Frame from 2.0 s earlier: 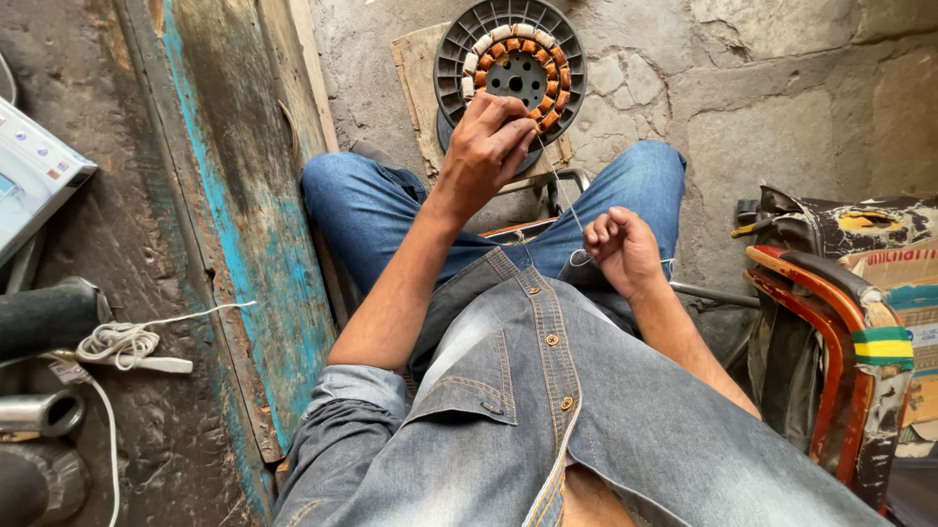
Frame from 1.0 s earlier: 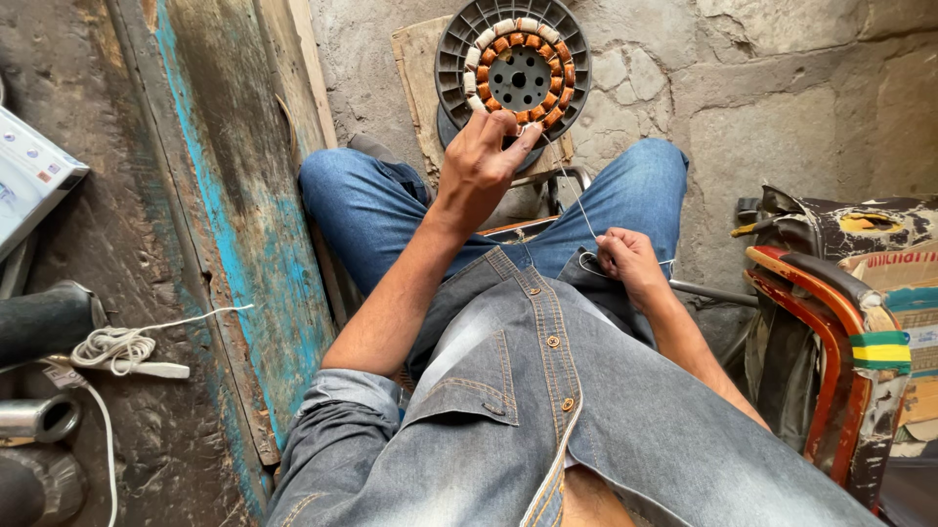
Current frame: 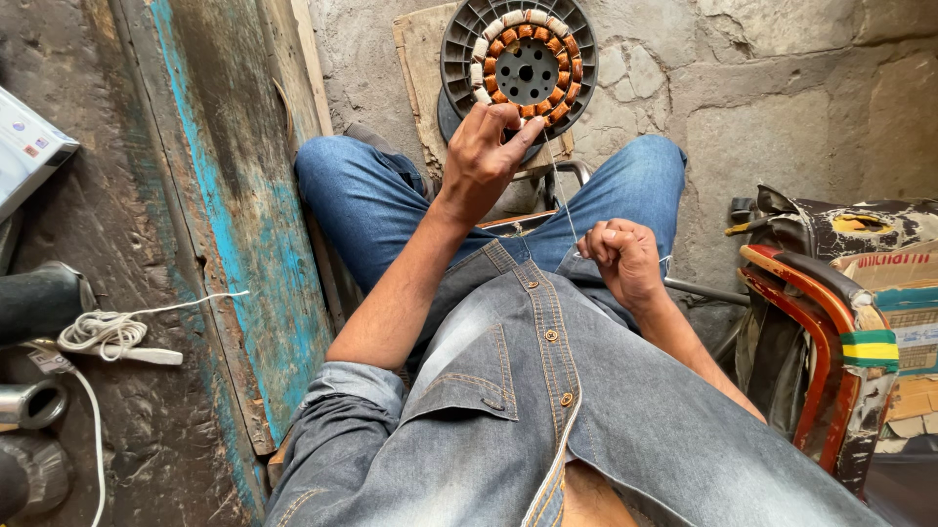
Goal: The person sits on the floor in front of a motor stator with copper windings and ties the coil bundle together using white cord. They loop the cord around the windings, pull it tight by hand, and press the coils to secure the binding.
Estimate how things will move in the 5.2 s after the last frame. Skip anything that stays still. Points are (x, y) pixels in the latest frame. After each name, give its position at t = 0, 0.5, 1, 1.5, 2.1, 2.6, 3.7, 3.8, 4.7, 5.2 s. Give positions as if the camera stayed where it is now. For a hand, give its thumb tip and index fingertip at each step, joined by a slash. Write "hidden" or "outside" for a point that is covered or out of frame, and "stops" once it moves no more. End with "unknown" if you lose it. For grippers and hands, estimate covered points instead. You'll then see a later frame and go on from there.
white binding cord: (564, 202) (559, 203) (555, 205) (550, 213) (560, 212) (547, 200) (547, 181) (554, 172) (576, 202) (548, 199)
left hand: (524, 138)/(542, 116) (517, 136)/(543, 116) (524, 136)/(544, 110) (547, 182)/(555, 150) (521, 193)/(525, 198) (549, 220)/(566, 185) (475, 165)/(482, 158) (451, 154)/(457, 149) (496, 194)/(494, 174) (508, 189)/(501, 213)
right hand: (607, 232)/(616, 256) (593, 237)/(599, 258) (579, 238)/(576, 255) (582, 230)/(577, 247) (598, 246)/(600, 259) (554, 207)/(552, 201) (612, 208)/(621, 219) (651, 199)/(651, 215) (610, 213)/(607, 232) (586, 207)/(579, 216)

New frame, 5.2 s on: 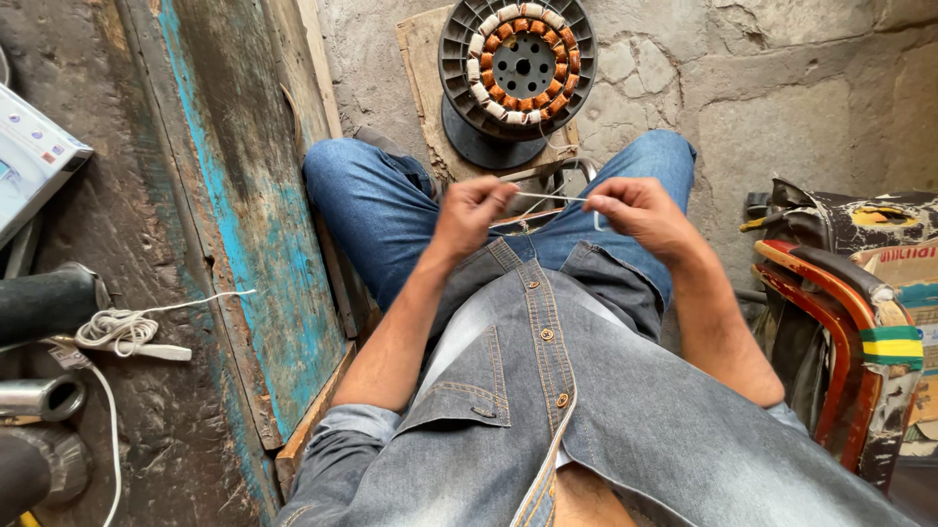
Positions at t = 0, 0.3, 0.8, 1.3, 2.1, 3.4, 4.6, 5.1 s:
white binding cord: (554, 196) (526, 180) (596, 165) (565, 173) (551, 170) (614, 133) (587, 105) (582, 100)
left hand: (514, 187)/(507, 211) (438, 160)/(439, 188) (479, 226)/(464, 198) (529, 177)/(538, 176) (542, 160)/(540, 158) (531, 177)/(526, 183) (504, 185)/(494, 189) (504, 186)/(494, 189)
right hand: (592, 204)/(586, 213) (621, 200)/(614, 201) (609, 169)/(610, 157) (591, 181)/(593, 175) (572, 165)/(570, 145) (594, 103)/(603, 98) (566, 81)/(564, 85) (557, 89)/(552, 84)

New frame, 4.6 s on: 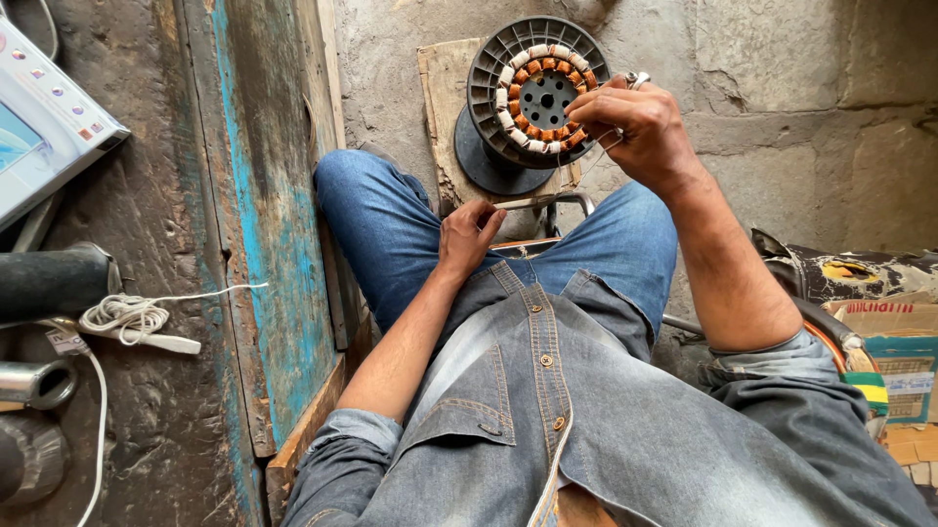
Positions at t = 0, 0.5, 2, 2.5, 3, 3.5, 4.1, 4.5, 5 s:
white binding cord: (595, 143) (590, 138) (542, 154) (537, 161) (531, 164) (520, 157) (536, 170) (539, 180) (544, 184)
left hand: (504, 211)/(493, 214) (504, 212)/(493, 214) (527, 149)/(501, 126) (529, 147)/(512, 167) (514, 159)/(511, 162) (505, 131)/(494, 120) (519, 159)/(498, 176) (519, 164)/(505, 175) (519, 163)/(513, 166)
right hand: (577, 120)/(575, 123) (568, 126)/(564, 121) (568, 161)/(563, 164) (562, 161)/(561, 168) (553, 168)/(552, 176) (537, 172)/(534, 177) (551, 194)/(548, 199) (557, 212)/(553, 215) (574, 236)/(571, 240)

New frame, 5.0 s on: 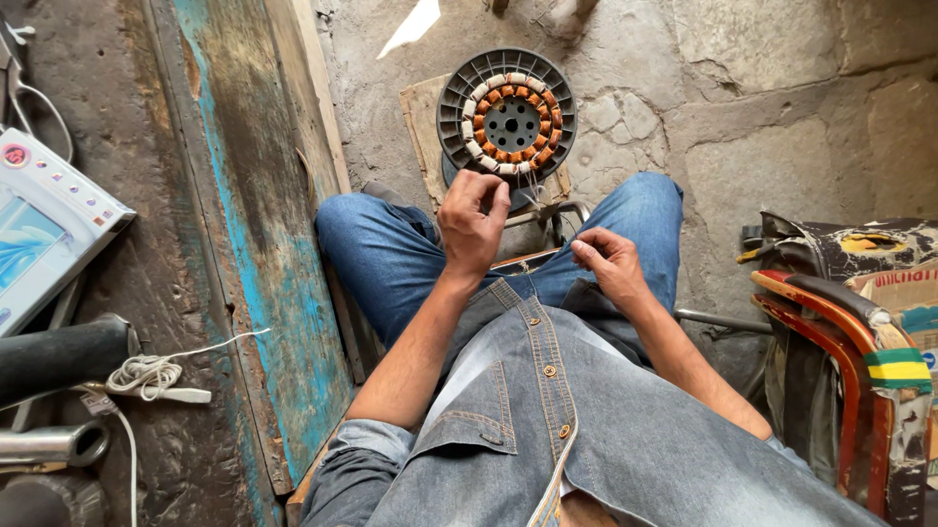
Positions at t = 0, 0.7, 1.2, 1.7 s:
left hand: (505, 183)/(499, 186) (523, 189)/(517, 198) (516, 181)/(512, 184) (515, 150)/(513, 144)

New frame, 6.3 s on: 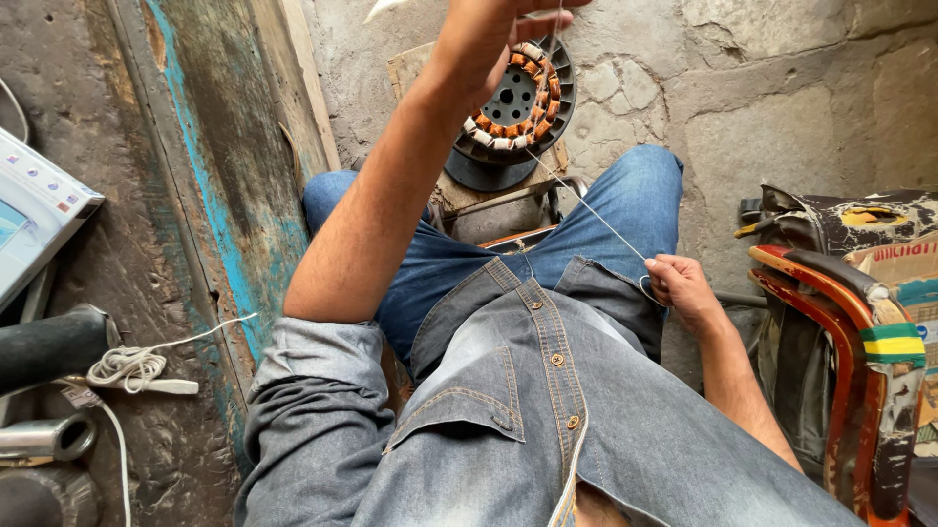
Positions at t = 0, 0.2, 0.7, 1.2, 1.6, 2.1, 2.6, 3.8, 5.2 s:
white binding cord: (589, 208) (586, 205) (586, 204) (586, 205) (592, 210) (618, 220) (621, 226) (571, 200) (586, 194)
right hand: (650, 261)/(665, 282) (652, 264)/(668, 285) (656, 263)/(670, 283) (658, 263)/(674, 284) (667, 277)/(680, 297) (698, 300)/(704, 318) (689, 317)/(697, 334) (594, 251)/(583, 248) (646, 256)/(627, 258)

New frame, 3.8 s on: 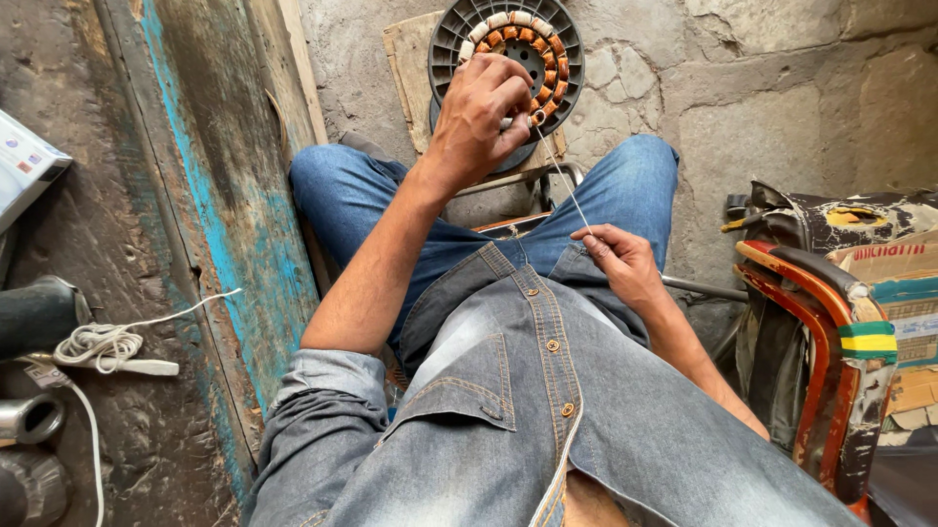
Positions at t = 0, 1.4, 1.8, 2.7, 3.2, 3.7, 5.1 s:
white binding cord: (567, 187) (584, 181) (577, 186) (555, 185) (554, 185) (546, 182) (501, 189)
left hand: (529, 115)/(525, 102) (535, 133)/(529, 114) (535, 133)/(529, 119) (528, 129)/(536, 117) (528, 125)/(538, 117) (523, 128)/(528, 122) (561, 225)/(562, 211)
right hand: (586, 240)/(575, 237) (639, 247)/(621, 249) (644, 252)/(627, 263) (595, 252)/(592, 264) (590, 241)/(589, 260) (586, 219)/(594, 241) (548, 233)/(532, 237)

